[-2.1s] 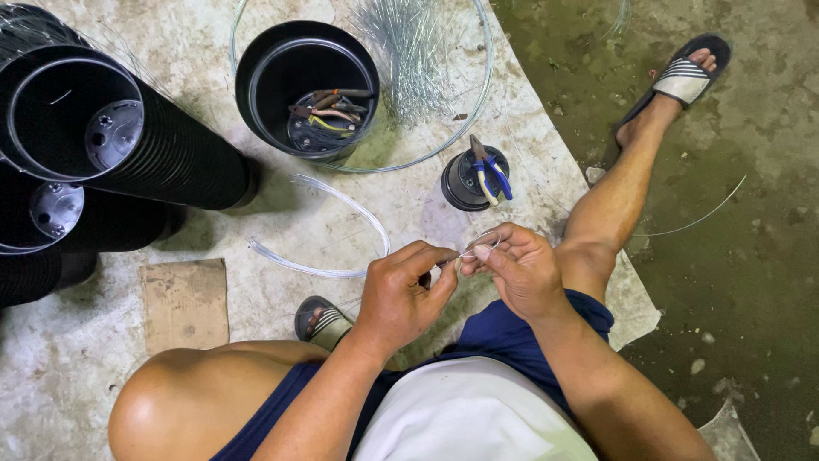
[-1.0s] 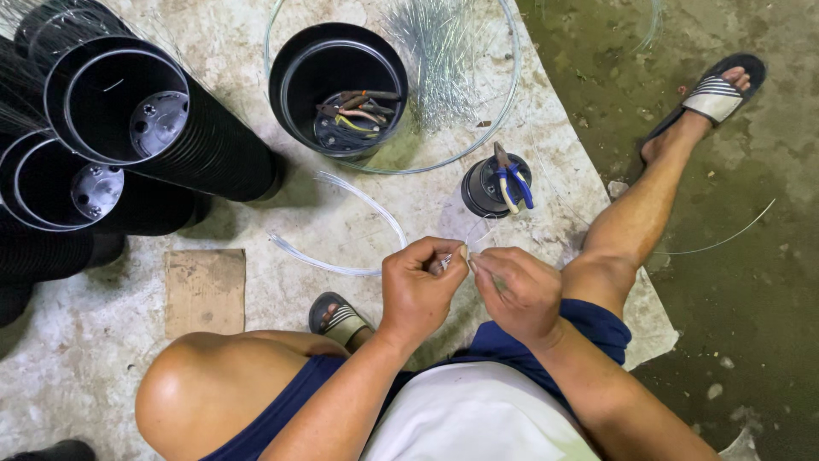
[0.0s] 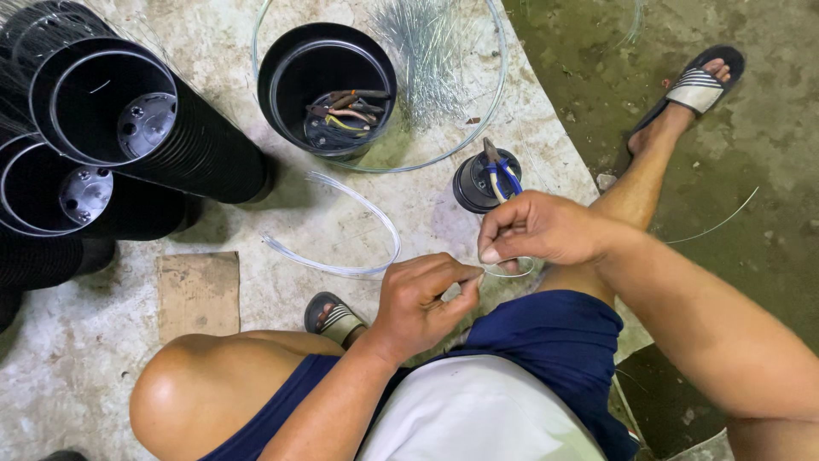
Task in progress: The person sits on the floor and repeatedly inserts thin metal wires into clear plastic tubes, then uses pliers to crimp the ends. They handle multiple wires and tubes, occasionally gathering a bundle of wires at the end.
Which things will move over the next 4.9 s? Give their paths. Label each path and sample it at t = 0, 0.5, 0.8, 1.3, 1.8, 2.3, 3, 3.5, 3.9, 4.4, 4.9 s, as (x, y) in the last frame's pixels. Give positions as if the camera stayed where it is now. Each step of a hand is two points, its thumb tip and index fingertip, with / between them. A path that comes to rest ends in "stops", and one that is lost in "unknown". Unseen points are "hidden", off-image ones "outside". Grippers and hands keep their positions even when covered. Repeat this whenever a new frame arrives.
twisted bunch of thin metal wires: (485, 268) (473, 251) (473, 252) (471, 249) (487, 267) (477, 253) (481, 254) (479, 257) (481, 260) (489, 277) (486, 268)
left hand: (474, 282)/(475, 275) (460, 257)/(462, 243) (460, 260)/(463, 248) (463, 256)/(463, 250) (476, 283)/(477, 272) (464, 260)/(466, 249) (471, 265)/(470, 254) (465, 262)/(467, 254) (471, 268)/(473, 260) (476, 288)/(478, 280) (468, 280)/(473, 269)
right hand: (492, 256)/(488, 260) (487, 261)/(485, 256) (485, 261)/(485, 257) (494, 263)/(488, 251) (489, 255)/(488, 257) (493, 263)/(484, 263) (494, 265)/(500, 259) (494, 284)/(502, 269) (494, 278)/(492, 263) (492, 263)/(489, 263) (511, 288)/(505, 265)

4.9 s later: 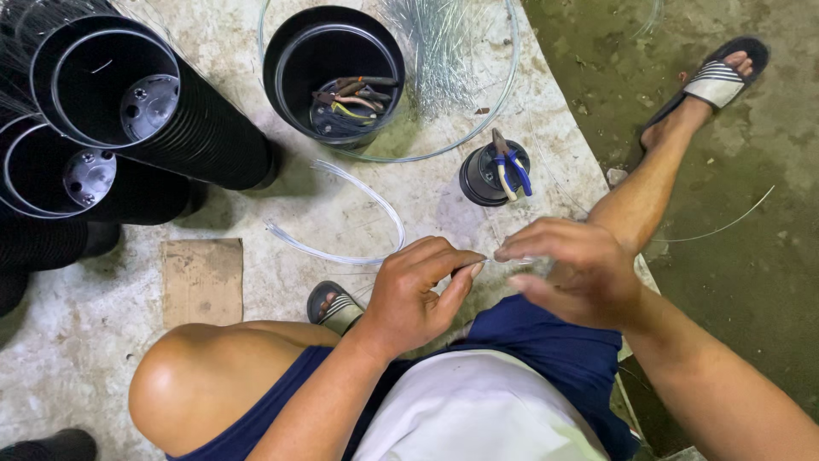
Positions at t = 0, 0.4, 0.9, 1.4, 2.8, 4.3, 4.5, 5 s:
twisted bunch of thin metal wires: (490, 260) (485, 265) (490, 271) (487, 265) (489, 274) (499, 282) (498, 281) (470, 215)
left hand: (471, 272)/(477, 261) (473, 276)/(473, 265) (476, 293)/(478, 275) (475, 276)/(477, 272) (478, 282)/(473, 281) (487, 301)/(477, 299) (488, 292)/(480, 288) (494, 273)/(488, 235)
right hand: (515, 281)/(510, 258) (494, 271)/(496, 256) (501, 281)/(499, 264) (514, 288)/(505, 263) (497, 268)/(504, 275) (507, 284)/(509, 291) (506, 284)/(511, 284) (506, 243)/(498, 245)

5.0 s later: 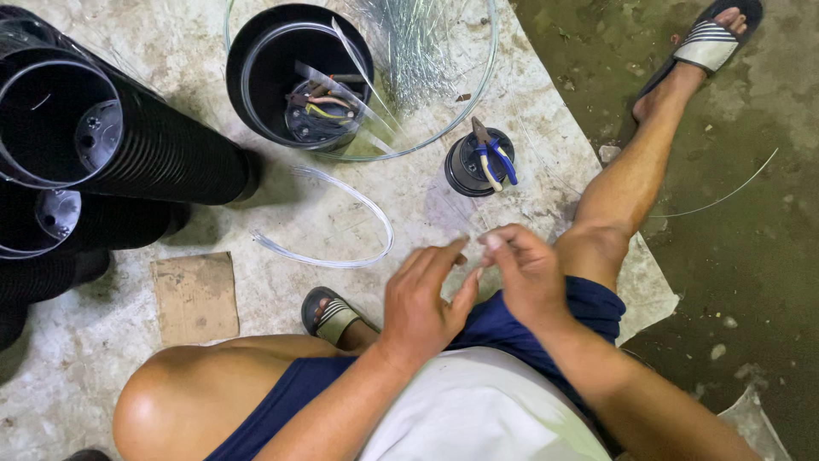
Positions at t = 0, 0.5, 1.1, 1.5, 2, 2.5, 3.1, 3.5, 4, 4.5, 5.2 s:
blue and cream handled pliers: (490, 152) (490, 152) (488, 153) (483, 203) (448, 263) (449, 269) (453, 270) (452, 265) (453, 275) (458, 280) (466, 272)
twisted bunch of thin metal wires: (448, 215) (410, 203) (423, 193) (421, 188) (430, 202) (433, 203) (434, 203) (429, 201) (440, 202) (446, 209) (458, 203)
left hand: (475, 274)/(465, 236) (443, 245)/(438, 220) (419, 239)/(417, 229) (399, 235)/(397, 224) (407, 249)/(407, 241) (410, 251)/(408, 251) (411, 254)/(410, 250) (406, 247)/(406, 243) (415, 248)/(421, 253) (419, 253)/(432, 260) (422, 269)/(407, 245)
right hand: (489, 239)/(482, 241) (457, 235)/(445, 236) (491, 184)/(508, 154) (492, 222)/(497, 223) (458, 281)/(453, 266) (461, 284)/(468, 279) (466, 282)/(478, 286) (466, 286)/(455, 280) (463, 292)/(453, 275) (467, 293)/(460, 275) (471, 282)/(469, 274)

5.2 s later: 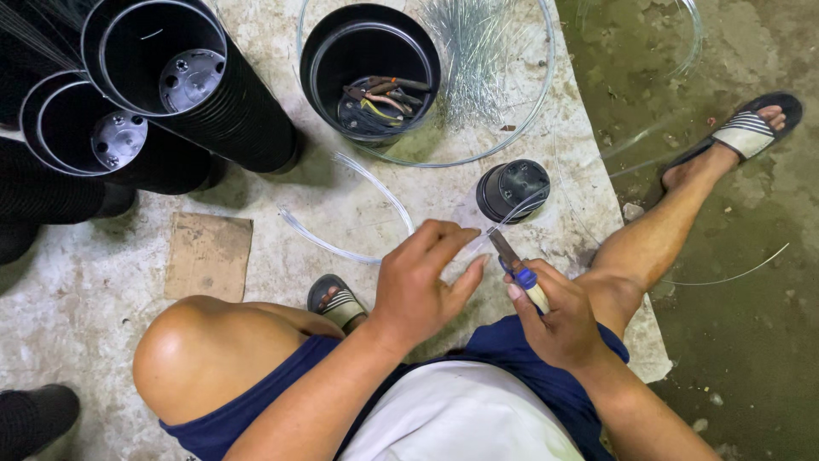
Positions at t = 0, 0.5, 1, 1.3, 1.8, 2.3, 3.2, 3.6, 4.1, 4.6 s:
left hand: (479, 262)/(472, 236) (472, 257)/(466, 239) (467, 254)/(468, 239) (468, 252)/(468, 239) (472, 247)/(471, 248) (472, 240)/(481, 249) (465, 242)/(478, 256) (467, 244)/(480, 256) (464, 251)/(478, 259) (479, 262)/(474, 248)
right hand: (510, 288)/(510, 280) (508, 292)/(509, 287) (507, 300)/(495, 288) (506, 300)/(496, 292) (503, 299)/(495, 286) (505, 300)/(497, 293) (504, 297)/(502, 286) (502, 298)/(495, 287) (501, 296)/(499, 282) (512, 285)/(513, 273)

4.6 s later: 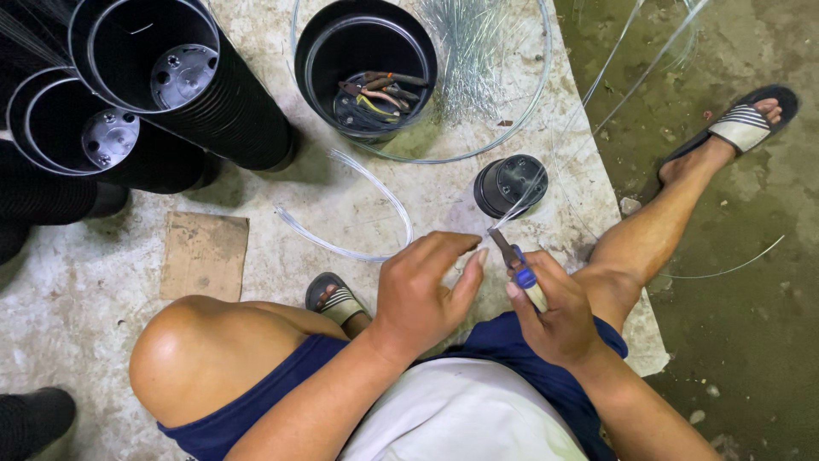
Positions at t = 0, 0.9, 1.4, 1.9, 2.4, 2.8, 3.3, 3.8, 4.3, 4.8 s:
blue and cream handled pliers: (521, 273) (512, 274) (512, 275) (516, 274) (516, 274) (517, 275) (519, 273) (522, 276) (519, 262) (535, 178)
twisted bunch of thin metal wires: (514, 209) (504, 207) (504, 205) (510, 205) (509, 203) (507, 202) (514, 204) (515, 206) (497, 199) (485, 195)
left hand: (477, 261)/(471, 247) (471, 249)/(471, 241) (474, 248)/(473, 242) (473, 246)/(480, 240) (472, 245)/(479, 241) (470, 243)/(479, 241) (473, 243)/(482, 250) (476, 245)/(484, 250) (466, 238)/(473, 240) (472, 242)/(479, 242)
right hand: (510, 284)/(511, 271) (503, 298)/(495, 298) (502, 293)/(501, 287) (507, 299)/(496, 291) (504, 294)/(499, 285) (508, 290)/(506, 284) (509, 294)/(501, 289) (514, 290)/(511, 282) (514, 283)/(504, 272) (525, 192)/(550, 175)

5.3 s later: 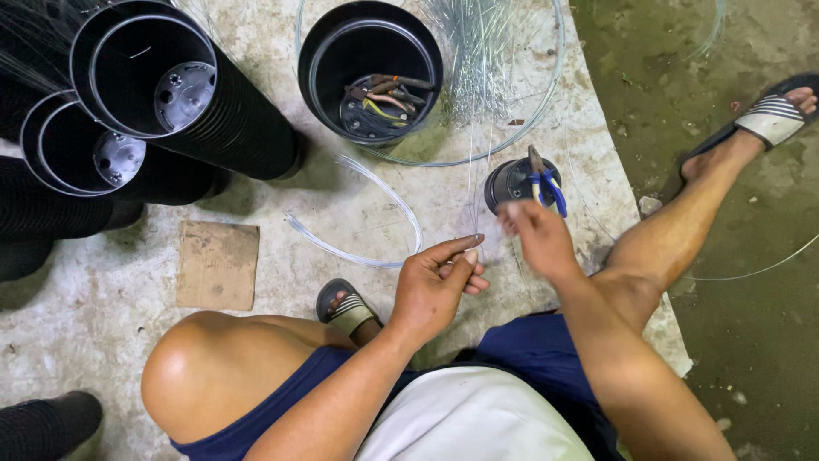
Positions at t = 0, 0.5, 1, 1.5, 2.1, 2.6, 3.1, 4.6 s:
twisted bunch of thin metal wires: (473, 211) (466, 225) (448, 224) (410, 196) (394, 205) (386, 203) (389, 199) hidden
left hand: (474, 257)/(482, 240) (476, 256)/(478, 252) (466, 241)/(474, 231) (419, 197)/(435, 196) (384, 188)/(397, 189) (378, 189)/(389, 183) (380, 186)/(391, 181) outside/(492, 426)
right hand: (513, 211)/(502, 214) (484, 278)/(491, 276) (480, 292)/(486, 293) (517, 322)/(518, 331) (531, 324)/(528, 328) (500, 306)/(489, 294) (499, 300)/(489, 299) (498, 286)/(498, 269)

